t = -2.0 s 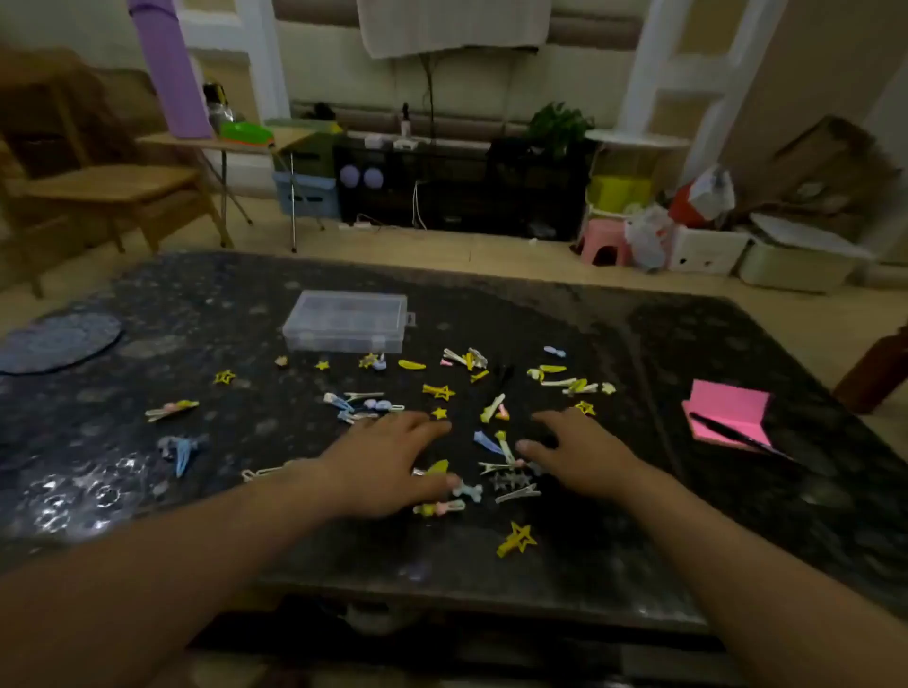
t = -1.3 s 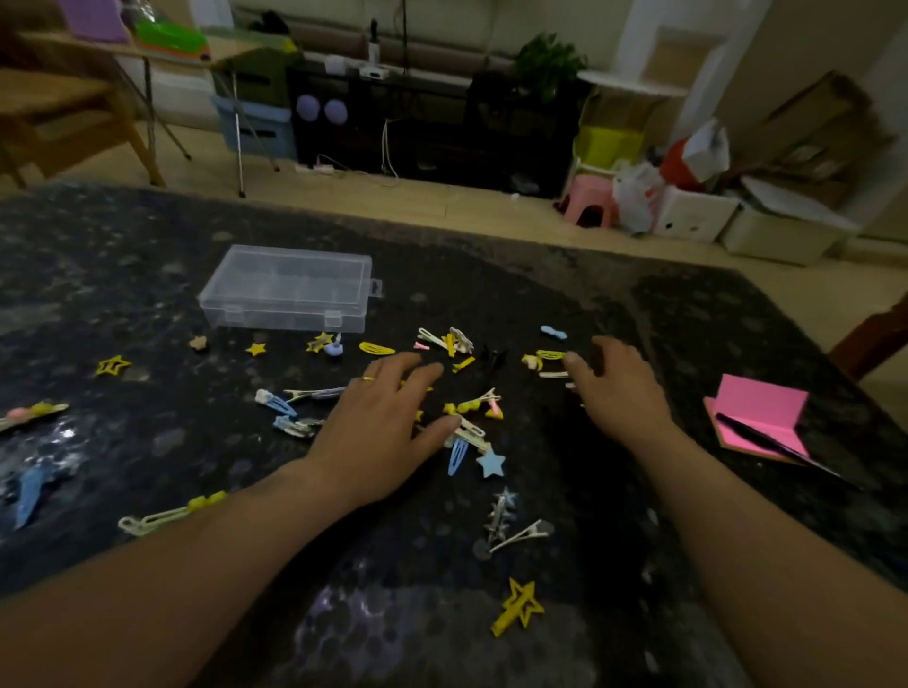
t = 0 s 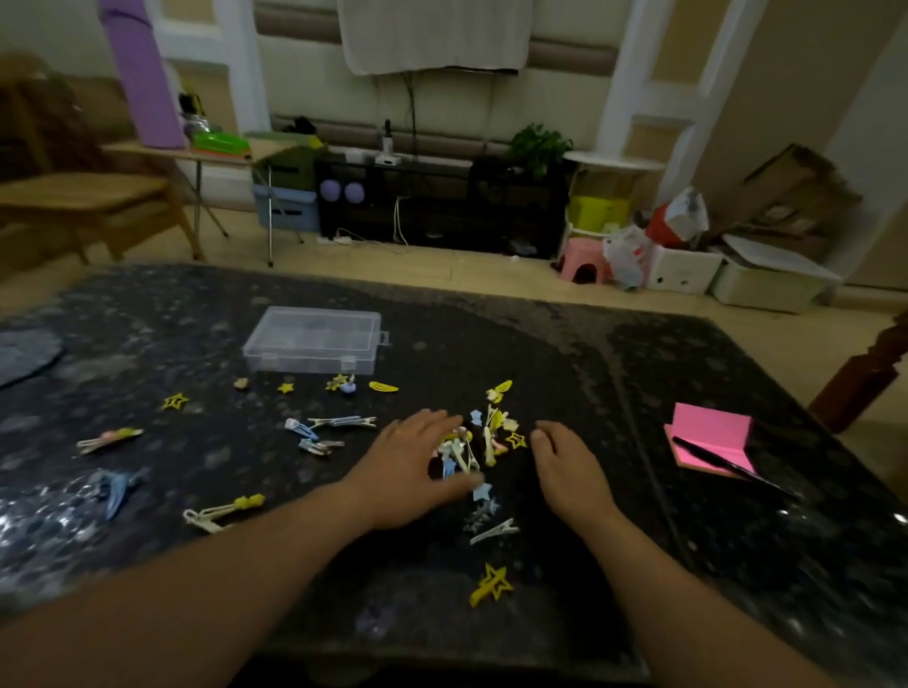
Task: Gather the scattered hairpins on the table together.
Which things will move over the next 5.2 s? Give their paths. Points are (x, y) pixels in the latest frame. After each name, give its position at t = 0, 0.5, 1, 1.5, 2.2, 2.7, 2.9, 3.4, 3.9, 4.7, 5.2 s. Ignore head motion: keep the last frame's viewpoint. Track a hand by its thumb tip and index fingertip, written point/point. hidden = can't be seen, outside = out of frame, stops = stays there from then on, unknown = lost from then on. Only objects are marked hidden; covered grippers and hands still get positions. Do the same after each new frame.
bunch of colorful hairpins: (475, 447) (464, 451) (437, 461) (425, 453) (468, 486) (450, 456) (440, 472) (409, 472) (400, 473) (382, 471) (382, 474)
left hand: (482, 478)/(462, 418) (462, 440)/(428, 398) (378, 409)/(367, 387) (371, 393)/(369, 387) (430, 455)/(435, 435) (424, 464)/(421, 433) (420, 460)/(414, 422) (365, 422)/(360, 412) (303, 454)/(301, 432) (313, 391)/(308, 381) (325, 401)/(329, 397)
right hand: (537, 432)/(536, 426) (480, 380)/(486, 373) (381, 388)/(367, 384) (393, 400)/(389, 387) (510, 469)/(522, 440) (438, 469)/(474, 425) (427, 420)/(449, 398) (417, 435)/(435, 414) (424, 460)/(445, 432) (384, 424)/(401, 395) (383, 417)/(396, 395)

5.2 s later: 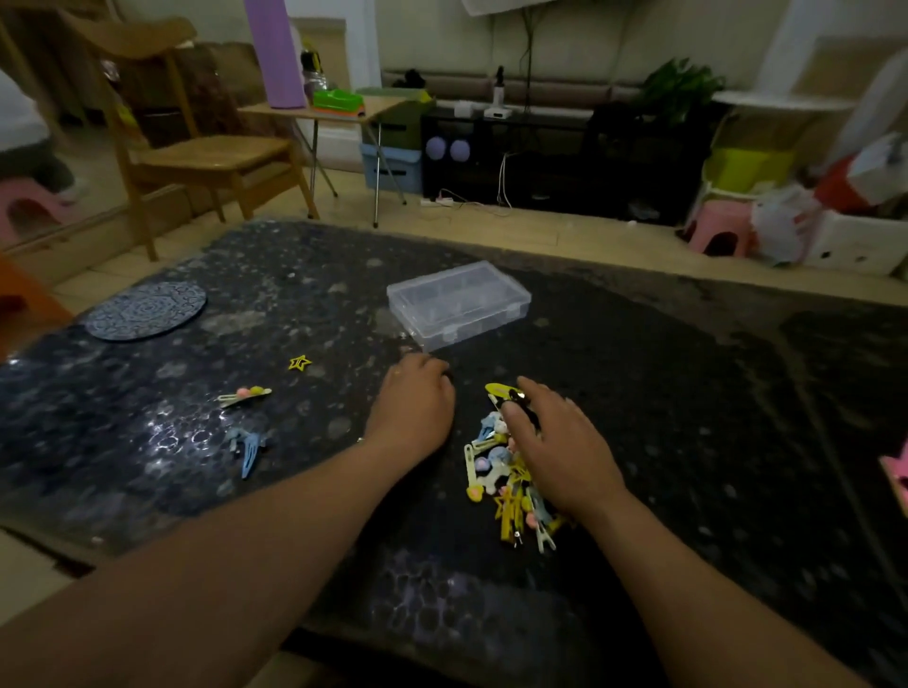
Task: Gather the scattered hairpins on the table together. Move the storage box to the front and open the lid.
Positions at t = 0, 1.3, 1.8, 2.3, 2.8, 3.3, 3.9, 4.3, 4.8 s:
clear plastic storage box: (458, 305) (458, 305) (458, 305) (458, 296) (584, 353) (609, 387) (609, 383) (614, 376) (607, 386)
bunch of colorful hairpins: (505, 468) (478, 464) (483, 470) stops
left hand: (443, 377)/(444, 372) (414, 395)/(424, 389) (483, 386)/(490, 374) (442, 301)/(399, 313) (529, 326)/(524, 330) (578, 418)/(550, 349) (589, 425)/(561, 358) (588, 386)/(560, 344) (575, 407)/(554, 358)
right hand: (510, 406)/(522, 379) (479, 410)/(486, 381) (513, 422)/(524, 400) (531, 310)/(537, 324) (641, 337)/(657, 331) (625, 434)/(665, 380) (634, 432)/(706, 363) (647, 425)/(724, 364) (653, 430)/(695, 379)

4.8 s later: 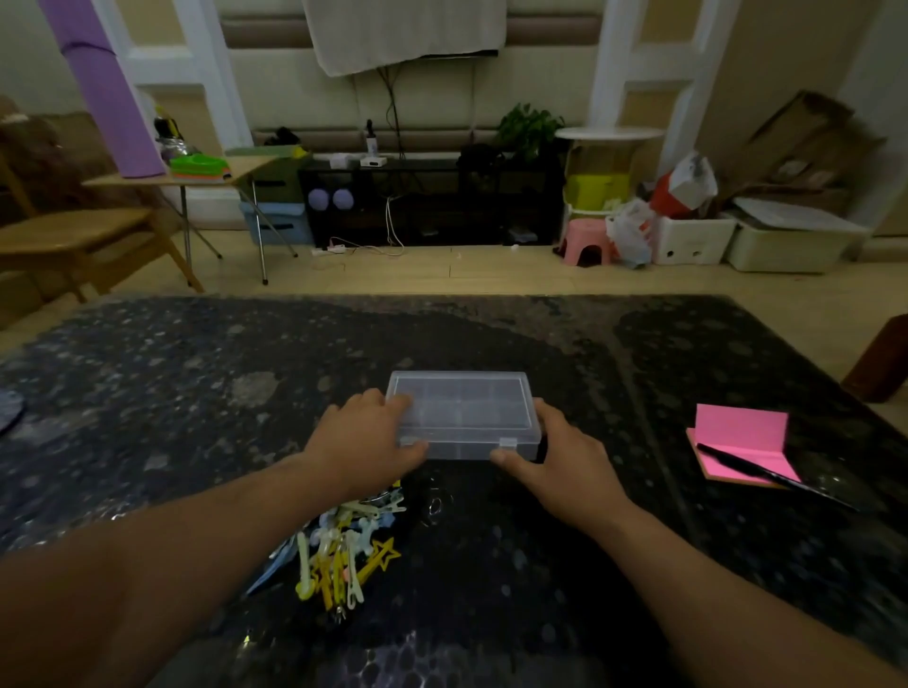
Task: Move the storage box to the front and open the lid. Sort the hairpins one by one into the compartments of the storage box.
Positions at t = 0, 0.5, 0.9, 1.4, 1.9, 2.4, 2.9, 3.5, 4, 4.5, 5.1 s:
clear plastic storage box: (463, 414) (466, 417) (461, 402) (448, 402) (429, 395) stops
pale hair clip with yellow decoration: hidden hidden hidden hidden (400, 466) (400, 466) (413, 429) (369, 381) (377, 409) (354, 413) (354, 413)
left hand: (425, 444)/(407, 399) (432, 390)/(402, 377) (399, 357)/(394, 377) (358, 408)/(363, 422) (341, 458)/(360, 474) (286, 454)/(308, 453) (286, 457)/(308, 434) (288, 462)/(315, 443) (289, 465)/(312, 448) (284, 460)/(301, 438) (274, 457)/(287, 438)
right hand: (494, 450)/(526, 395) (498, 449)/(538, 392) (495, 446)/(520, 402) (473, 455)/(503, 442) (460, 447)/(487, 434) (426, 455)/(420, 460) (423, 446)/(429, 458) (375, 387)/(382, 405) (371, 409)/(382, 414) (370, 451)/(365, 452) (379, 476)/(378, 472)

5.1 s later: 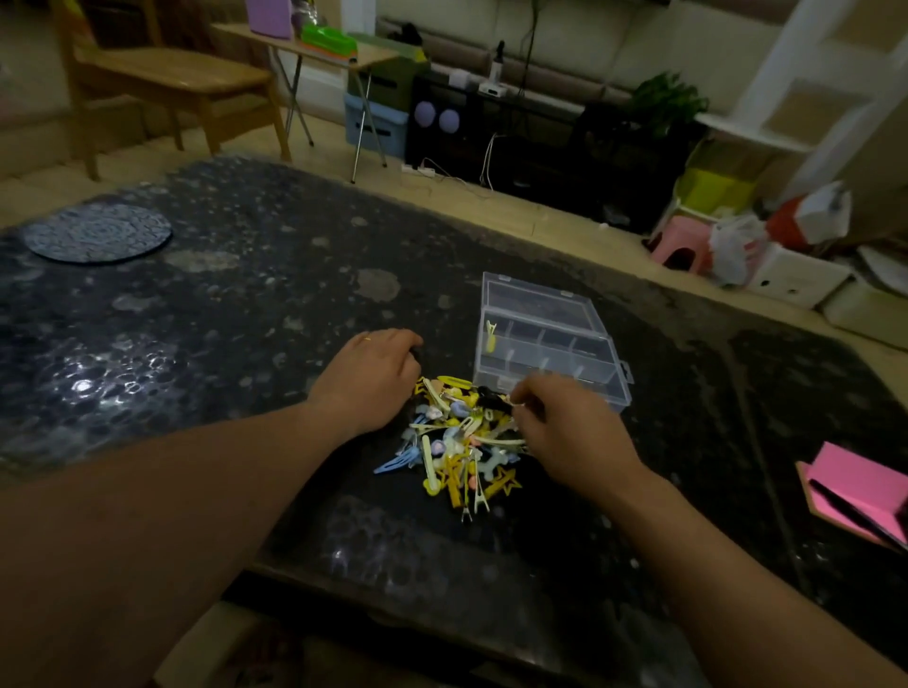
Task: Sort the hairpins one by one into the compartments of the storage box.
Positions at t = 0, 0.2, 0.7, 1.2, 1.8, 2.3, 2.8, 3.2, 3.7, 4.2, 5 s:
hair clip with pink decoration: hidden (497, 437) (518, 343) (498, 321) (494, 327) stops
cream hair clip with yellow tip: hidden hidden hidden (505, 430) (505, 430) (501, 429) (503, 416) (529, 313) (493, 316) (485, 322) (485, 322)
right hand: (513, 405)/(511, 401) (485, 443)/(492, 439) (516, 351)/(524, 370) (501, 323)/(519, 343) (519, 319)/(517, 336) (516, 417)/(507, 416) (503, 421)/(510, 424) (530, 330)/(530, 328) (492, 329)/(500, 339) (500, 321)/(501, 338) (516, 447)/(503, 424)

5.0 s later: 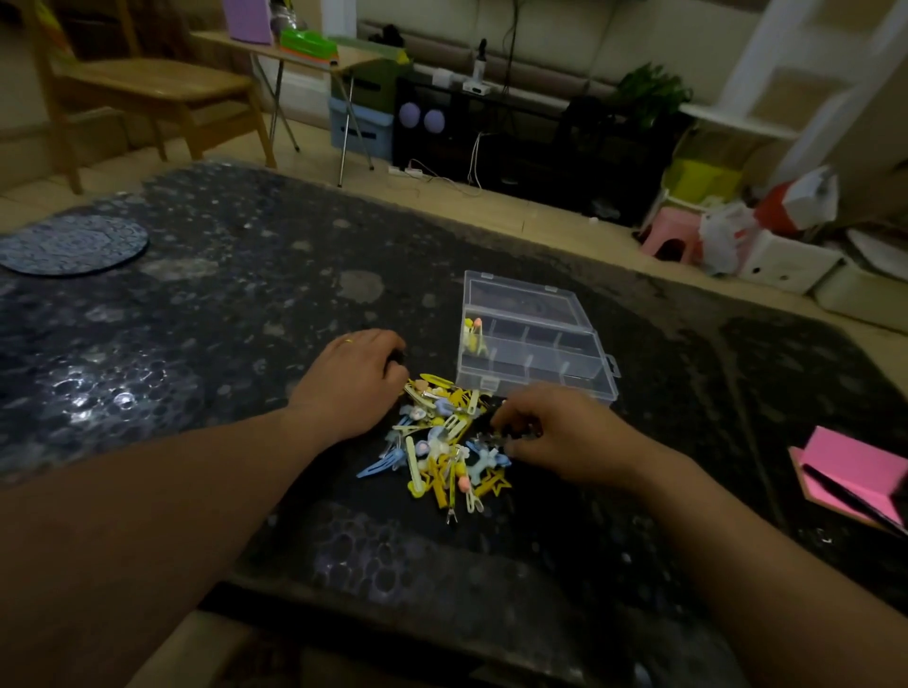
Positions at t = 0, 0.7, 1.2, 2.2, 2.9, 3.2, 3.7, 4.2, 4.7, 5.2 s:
pale blue decorated hair clip: (501, 444) (491, 432) (492, 327) (488, 337) stops
blue star hair clip: (527, 436) (527, 436) (527, 436) (527, 436) (540, 442) (538, 434) (502, 317) (505, 332) stops
right hand: (503, 444)/(489, 422) (486, 421)/(494, 423) (498, 329)/(505, 338) (540, 381)/(539, 380) (544, 450)/(515, 432) (532, 438)/(531, 431) (511, 312)/(511, 319) (518, 327)/(524, 348) (513, 389)/(511, 386) (509, 412)/(506, 403)

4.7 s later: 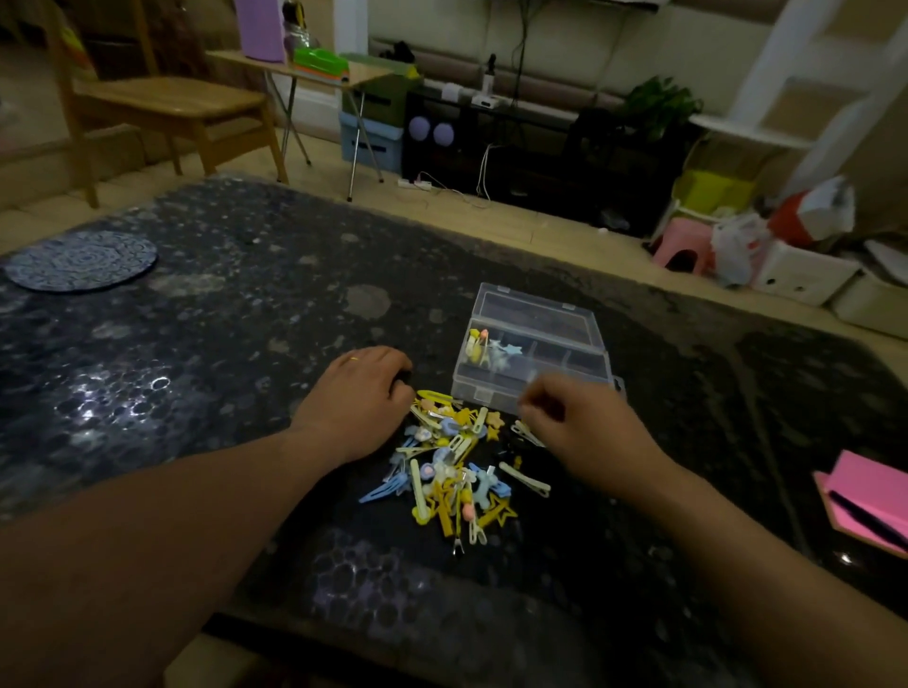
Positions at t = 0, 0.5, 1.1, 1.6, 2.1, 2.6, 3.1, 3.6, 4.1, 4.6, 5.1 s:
long cream hair clip: (525, 479) (524, 479) (525, 430) (504, 348) (508, 359) (508, 359) (508, 359) (508, 359) hidden hidden hidden
light blue hair clip: (484, 485) (484, 485) (484, 485) (484, 485) (484, 485) (484, 485) (491, 484) (544, 371) (507, 351) (509, 362) (509, 362)
right hand: (521, 410)/(519, 406) (517, 434)/(513, 424) (534, 444)/(532, 442) (515, 345)/(515, 356) (504, 352)/(510, 365) (490, 452)/(489, 440) (492, 484)/(482, 460) (536, 375)/(536, 373) (512, 348)/(520, 353) (522, 344)/(522, 351) (493, 482)/(497, 470)

